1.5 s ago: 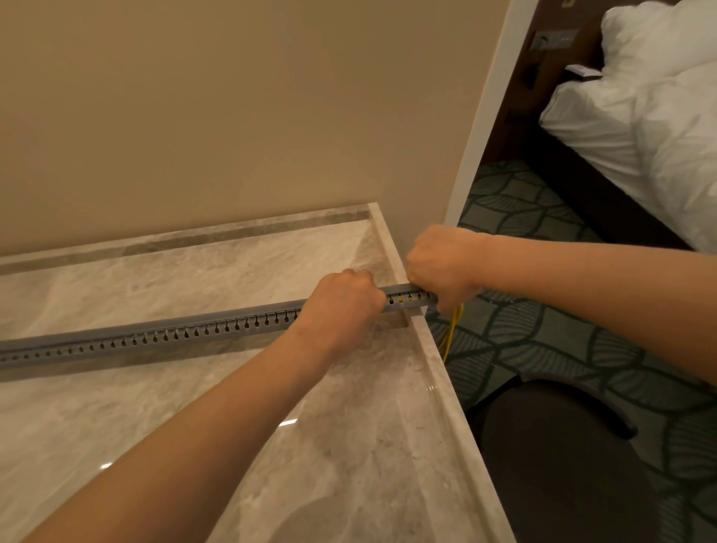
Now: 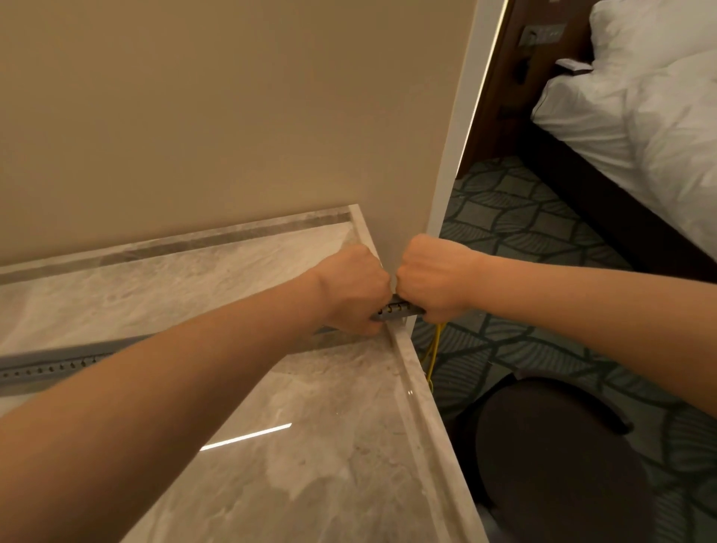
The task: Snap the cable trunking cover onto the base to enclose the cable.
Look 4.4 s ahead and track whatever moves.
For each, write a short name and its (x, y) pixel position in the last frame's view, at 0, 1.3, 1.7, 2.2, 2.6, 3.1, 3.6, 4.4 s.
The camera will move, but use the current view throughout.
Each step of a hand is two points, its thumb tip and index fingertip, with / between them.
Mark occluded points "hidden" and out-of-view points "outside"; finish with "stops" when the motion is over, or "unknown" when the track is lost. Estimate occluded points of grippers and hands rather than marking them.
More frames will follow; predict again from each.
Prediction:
gray slotted cable trunking: (95, 356) (151, 360) (157, 351) (155, 333) (149, 360) (145, 363) (158, 346) (161, 343)
left hand: (387, 311)/(359, 298) (328, 333)/(313, 327) (355, 326)/(336, 311) (362, 331)/(343, 323) (354, 325)/(344, 327) (352, 326)/(344, 325) (350, 327)/(340, 323) (372, 322)/(361, 300)
right hand: (420, 295)/(435, 294) (344, 312)/(331, 328) (368, 252)/(373, 290) (357, 297)/(375, 308) (364, 290)/(378, 312) (354, 290)/(370, 309) (368, 329)/(412, 347) (370, 288)/(390, 304)

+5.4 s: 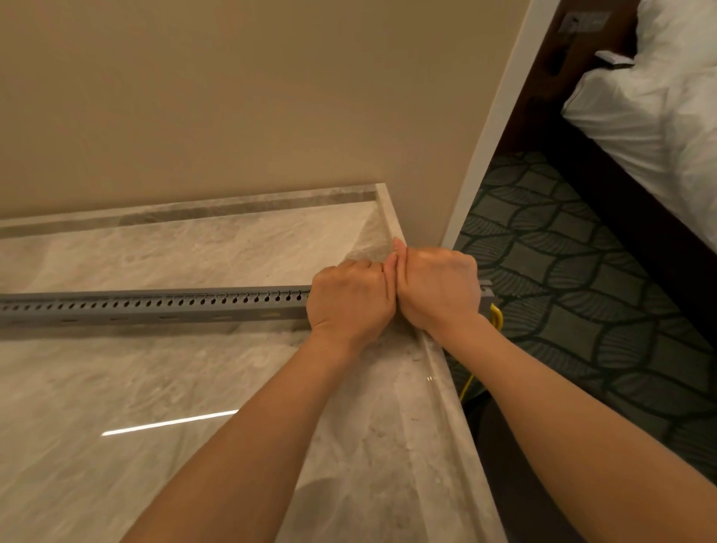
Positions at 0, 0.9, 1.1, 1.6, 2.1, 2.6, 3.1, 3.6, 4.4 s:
gray slotted cable trunking: (190, 305) (178, 304) (148, 307) (141, 270) (165, 207) (163, 206) (30, 224) (228, 208) (228, 208)
left hand: (384, 253)/(371, 291) (210, 323)/(185, 314) (173, 319)/(151, 315) (168, 287)/(141, 265) (186, 222)/(148, 212) (185, 232)/(150, 203) (124, 243)/(91, 202) outside outside
right hand: (399, 245)/(410, 281) (315, 318)/(328, 309) (296, 323)/(288, 318) (251, 280)/(274, 258) (265, 213)/(276, 190) (267, 204)/(270, 181) (184, 221)/(186, 180) outside outside

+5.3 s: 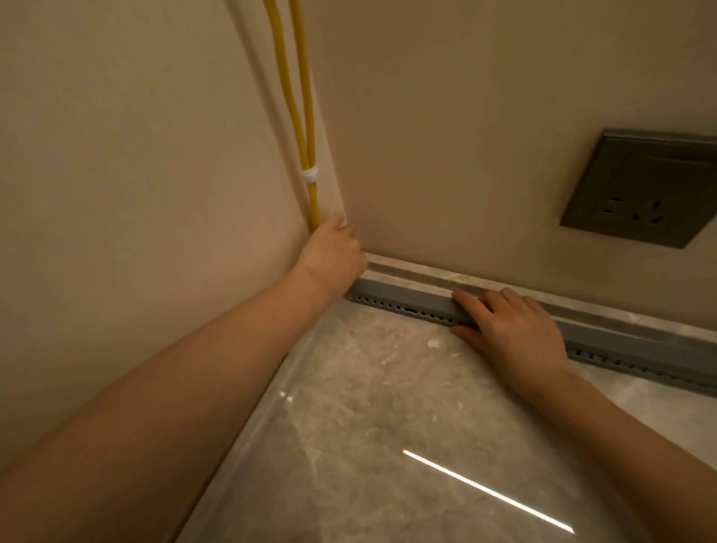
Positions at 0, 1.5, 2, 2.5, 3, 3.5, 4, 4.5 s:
gray slotted cable trunking: (594, 345) (571, 299) (591, 300) (598, 303) (597, 301) (598, 298) (634, 304) (713, 328)
yellow cable: (305, 140) (322, 142) (354, 111) (346, 85) outside (327, 145) stops
left hand: (346, 258)/(348, 256) (349, 245)/(341, 210) (353, 168)/(335, 178) (356, 133)/(331, 141) (327, 125)/(302, 17) (412, 267)/(378, 219) (453, 280)/(404, 263) (465, 284)/(407, 265)
right hand: (462, 335)/(467, 300) (446, 269)/(445, 256) (448, 272)/(448, 258) (449, 275)/(448, 259) (450, 273)/(448, 258) (446, 268)/(447, 253) (469, 306)/(458, 276) (616, 325)/(617, 340)

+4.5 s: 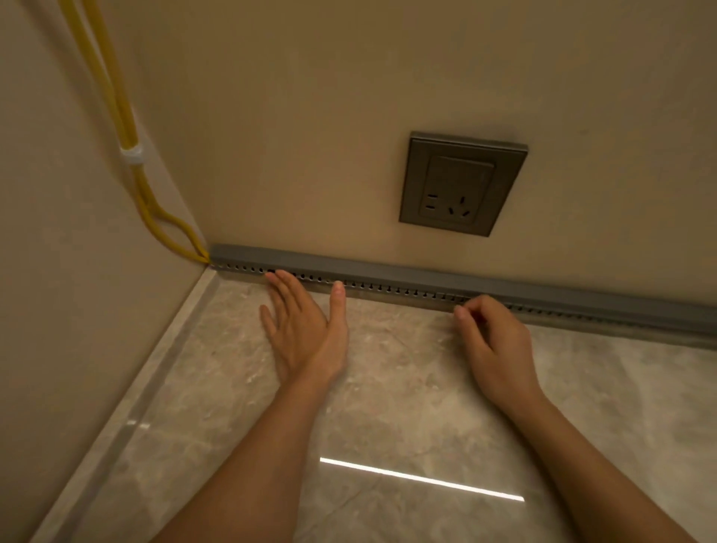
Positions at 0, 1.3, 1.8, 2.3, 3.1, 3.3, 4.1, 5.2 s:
gray slotted cable trunking: (521, 301) (590, 315) (626, 306) (626, 316) (605, 311) (598, 308) outside outside
yellow cable: (125, 129) (125, 129) (125, 129) (125, 129) (125, 129) (125, 129) (125, 129) outside
left hand: (332, 285)/(275, 271) (482, 298)/(502, 319) (508, 265)/(466, 287) (595, 321)/(593, 336) (620, 299)/(646, 335) (616, 298)/(626, 330) outside outside
right hand: (458, 308)/(460, 322) (456, 342)/(453, 313) (637, 358)/(610, 348) outside/(669, 329) (715, 342)/(689, 343) outside outside outside

